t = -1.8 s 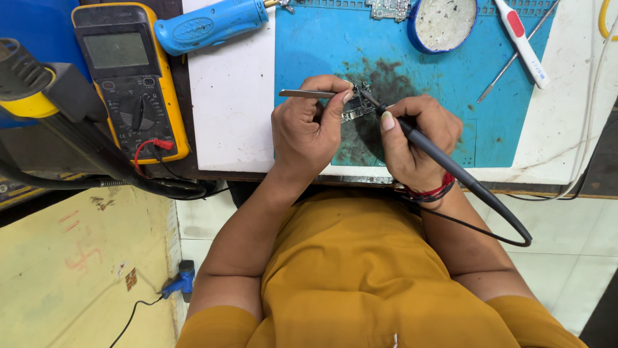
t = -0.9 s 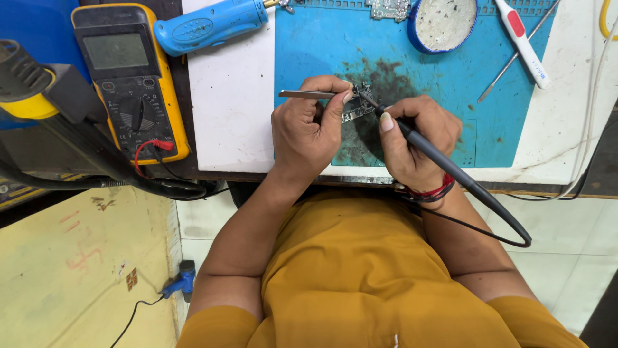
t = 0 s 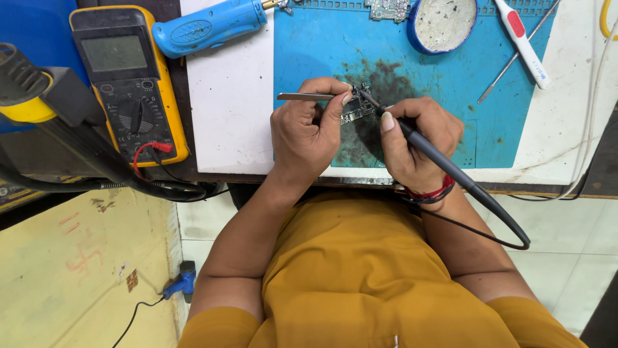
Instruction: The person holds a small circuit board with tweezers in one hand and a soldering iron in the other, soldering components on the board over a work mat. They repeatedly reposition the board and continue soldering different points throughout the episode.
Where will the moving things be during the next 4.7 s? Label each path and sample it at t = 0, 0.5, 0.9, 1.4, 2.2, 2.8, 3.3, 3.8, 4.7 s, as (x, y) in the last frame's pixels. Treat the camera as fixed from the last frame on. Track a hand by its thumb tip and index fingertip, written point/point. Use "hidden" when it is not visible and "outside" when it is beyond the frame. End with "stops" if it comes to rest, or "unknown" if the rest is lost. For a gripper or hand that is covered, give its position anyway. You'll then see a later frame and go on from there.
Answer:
small circuit board: (355, 103) (354, 104) (351, 103) (345, 116) (350, 120) stops
metal tweezers: (314, 97) (312, 96) (293, 98) (290, 112) (308, 120) stops
dark grey soldering iron: (435, 155) (434, 155) (427, 149) (403, 134) (440, 167) stops
left hand: (346, 92)/(343, 88) (345, 91)/(342, 87) (336, 88)/(328, 83) (330, 107)/(325, 101) (338, 112)/(334, 106) stops
right hand: (389, 111)/(394, 115) (390, 111)/(395, 115) (399, 104)/(402, 92) (381, 109)/(414, 85) (379, 127)/(386, 125) stops

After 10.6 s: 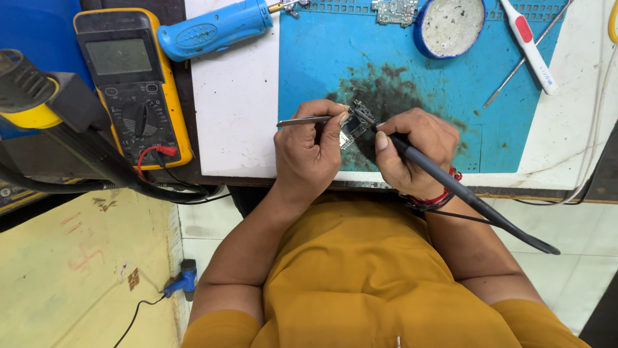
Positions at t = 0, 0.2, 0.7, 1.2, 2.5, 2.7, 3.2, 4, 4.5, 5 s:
small circuit board: (354, 124) (354, 123) (353, 123) (354, 124) (353, 123) (352, 123) (336, 115) (350, 98) stops
metal tweezers: (313, 120) (313, 120) (313, 121) (313, 121) (312, 119) (311, 118) (273, 112) (277, 106) (301, 107) (315, 112)
dark grey soldering iron: (442, 177) (442, 176) (444, 176) (444, 176) (443, 176) (444, 175) (374, 139) (376, 135) (414, 145) (442, 174)
left hand: (342, 112)/(339, 109) (342, 112)/(339, 109) (343, 113)/(340, 110) (342, 112)/(339, 108) (342, 112)/(338, 108) (340, 111)/(337, 108) (309, 104)/(300, 95) (311, 99)/(303, 90) (337, 104)/(329, 98) (346, 108)/(341, 104)
right hand: (381, 132)/(389, 129) (380, 133)/(388, 130) (381, 134)/(390, 131) (382, 131)/(390, 130) (382, 130)/(390, 128) (383, 128)/(390, 127) (355, 129)/(359, 92) (347, 124)/(368, 89) (387, 111)/(399, 96) (388, 136)/(397, 136)

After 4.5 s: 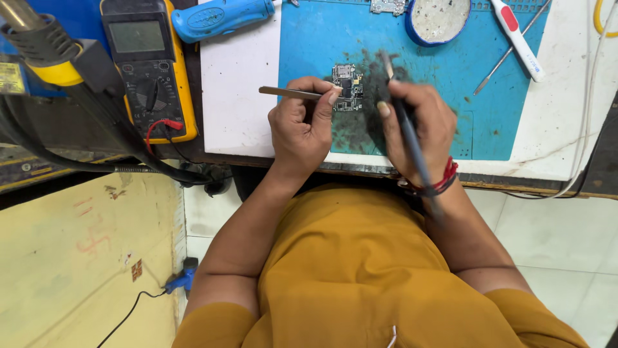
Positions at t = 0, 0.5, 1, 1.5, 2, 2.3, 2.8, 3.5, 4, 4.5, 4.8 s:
metal tweezers: (301, 95) (314, 99) stops
dark grey soldering iron: (408, 133) (435, 161) stops
left hand: (335, 92)/(328, 87) (344, 96)/(339, 93) stops
right hand: (383, 100)/(394, 85) (383, 124)/(392, 124) stops

